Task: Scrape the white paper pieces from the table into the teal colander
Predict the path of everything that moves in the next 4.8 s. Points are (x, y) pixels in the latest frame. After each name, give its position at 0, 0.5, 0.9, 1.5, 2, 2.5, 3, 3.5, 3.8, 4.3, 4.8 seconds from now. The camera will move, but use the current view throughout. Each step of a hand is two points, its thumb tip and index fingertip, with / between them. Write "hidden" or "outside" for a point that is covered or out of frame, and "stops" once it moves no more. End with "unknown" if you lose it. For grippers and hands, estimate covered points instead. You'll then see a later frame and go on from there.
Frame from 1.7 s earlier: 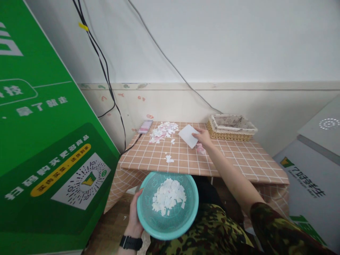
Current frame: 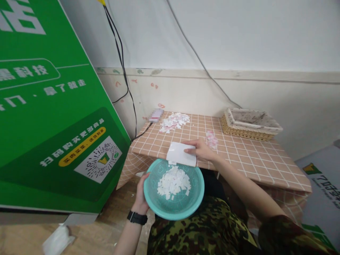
teal plastic colander: (174, 188) (175, 191) (174, 191) (172, 192) (171, 192) (174, 191) (188, 192) (197, 192) (200, 187) (198, 181) (201, 182)
white plastic scraper: (182, 154) (205, 122) (200, 128) (187, 143) (187, 154) (202, 122) (200, 125) (197, 119) (194, 119) (197, 118) (197, 121)
left hand: (152, 175)/(156, 174) (154, 177)/(156, 176) (154, 177)/(155, 176) (153, 176)/(155, 175) (152, 176)/(154, 175) (153, 177)/(155, 176) (166, 177)/(168, 178) (176, 173)/(179, 176) (176, 172)/(181, 175) (173, 168)/(175, 167) (177, 163)/(179, 162)
right hand: (186, 149)/(182, 142) (210, 121)/(210, 118) (205, 128)/(206, 125) (192, 142)/(191, 138) (191, 152)/(187, 148) (207, 122)/(206, 121) (205, 126)/(202, 126) (202, 121)/(200, 120) (199, 119)/(196, 119) (203, 117)/(199, 119) (204, 119)/(199, 119)

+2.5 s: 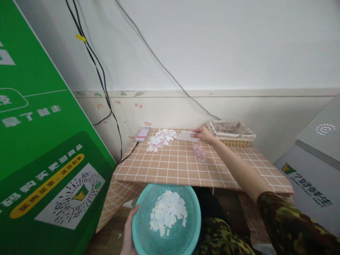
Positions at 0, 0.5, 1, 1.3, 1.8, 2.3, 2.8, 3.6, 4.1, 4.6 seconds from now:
teal plastic colander: (167, 221) (183, 219) (193, 216) (195, 209) (192, 203) (195, 202) (196, 199) (196, 200) (193, 194) (191, 196)
white plastic scraper: (188, 137) (186, 140) (183, 134) (180, 134) (183, 133) (183, 135) (181, 138) (190, 142) (183, 124) (181, 128)
left hand: (141, 209)/(144, 205) (156, 205)/(159, 206) (168, 198)/(171, 201) (168, 196)/(174, 199) (164, 191)/(166, 189) (168, 184)/(170, 183) (172, 182)/(175, 185) (168, 185)/(170, 184) (166, 182)/(168, 180) (165, 184)/(167, 182)
right hand: (192, 137)/(191, 135) (191, 140)/(189, 140) (188, 135)/(186, 134) (185, 134)/(182, 134) (188, 132)/(185, 133) (189, 133)/(185, 134) (187, 136)/(183, 136) (194, 137)/(191, 138) (187, 124)/(185, 123) (184, 128)/(183, 128)

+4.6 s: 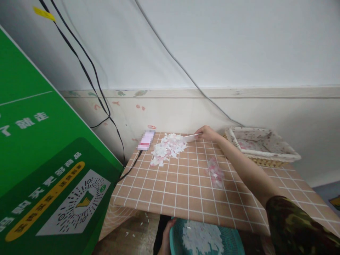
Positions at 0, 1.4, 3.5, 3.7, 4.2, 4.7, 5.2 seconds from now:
teal plastic colander: (206, 239) (208, 246) hidden hidden hidden outside outside
white plastic scraper: (192, 137) (193, 147) (197, 154) (191, 154) (194, 155) (199, 161) (200, 180)
right hand: (196, 137)/(194, 136) (200, 146)/(196, 145) (202, 152)/(194, 150) (197, 152)/(190, 150) (200, 153)/(193, 151) (206, 160)/(200, 158) (213, 190)/(206, 182)

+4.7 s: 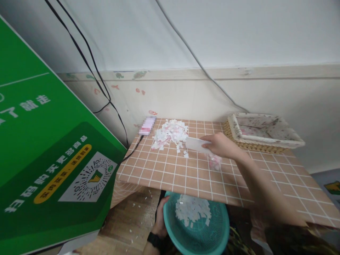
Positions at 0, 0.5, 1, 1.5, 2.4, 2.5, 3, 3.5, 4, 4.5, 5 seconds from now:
teal plastic colander: (195, 222) (180, 230) (179, 228) (178, 230) (176, 231) stops
white plastic scraper: (198, 145) (197, 161) (188, 173) (174, 198) (219, 153) (208, 152) (190, 150) (188, 144) (189, 148) (188, 146) (184, 148)
left hand: (168, 196)/(173, 197) (154, 207)/(158, 207) (153, 205)/(157, 205) (152, 204)/(156, 204) (152, 204)/(155, 203) (152, 205)/(155, 203) (150, 207)/(153, 208) stops
right hand: (205, 144)/(199, 142) (210, 171)/(203, 164) (207, 185)/(195, 175) (194, 200)/(181, 192) (225, 152)/(220, 145) (216, 151)/(211, 144) (196, 149)/(191, 145) (194, 143)/(188, 139) (193, 145)/(186, 141) (193, 144)/(186, 139) (190, 147)/(184, 142)

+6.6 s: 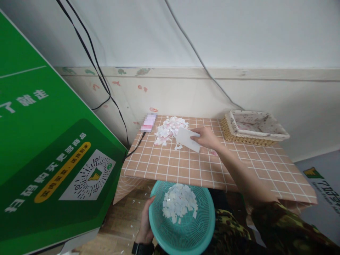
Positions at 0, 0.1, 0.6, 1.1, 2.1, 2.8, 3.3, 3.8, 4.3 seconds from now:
teal plastic colander: (182, 216) (182, 216) (181, 216) (181, 216) (181, 216) (179, 216) (175, 214) (174, 212) (174, 215)
white plastic scraper: (188, 140) (188, 139) (189, 138) (190, 138) (190, 149) (188, 148) (185, 148) (174, 162) (185, 166)
left hand: (158, 197)/(161, 197) (158, 198)/(161, 197) (157, 198)/(161, 197) (157, 198)/(161, 197) (157, 198)/(160, 198) (155, 198)/(160, 198) (150, 197)/(154, 197) stops
right hand: (193, 137)/(187, 132) (193, 136)/(188, 132) (195, 136)/(189, 132) (195, 136)/(190, 132) (196, 146)/(190, 141) (194, 145)/(188, 140) (191, 148)/(185, 143) (185, 167)/(178, 160) (197, 166)/(189, 162)

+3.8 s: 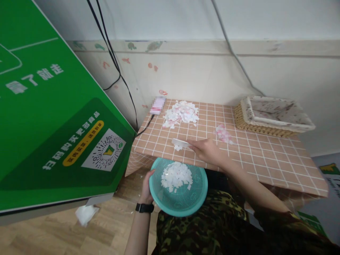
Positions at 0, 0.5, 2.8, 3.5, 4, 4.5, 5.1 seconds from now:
teal plastic colander: (178, 186) (178, 188) (200, 186) stops
white plastic scraper: (182, 143) (192, 146) (210, 119) (210, 119) (212, 119) (209, 118) (200, 123)
left hand: (156, 170)/(160, 171) (156, 173)/(160, 172) (177, 162)/(179, 161) stops
right hand: (193, 148)/(186, 141) (205, 147)/(197, 144) (219, 117)/(213, 116) (218, 117)/(211, 115) (219, 118)/(213, 117) (217, 117)/(211, 115) (210, 120)/(203, 120)

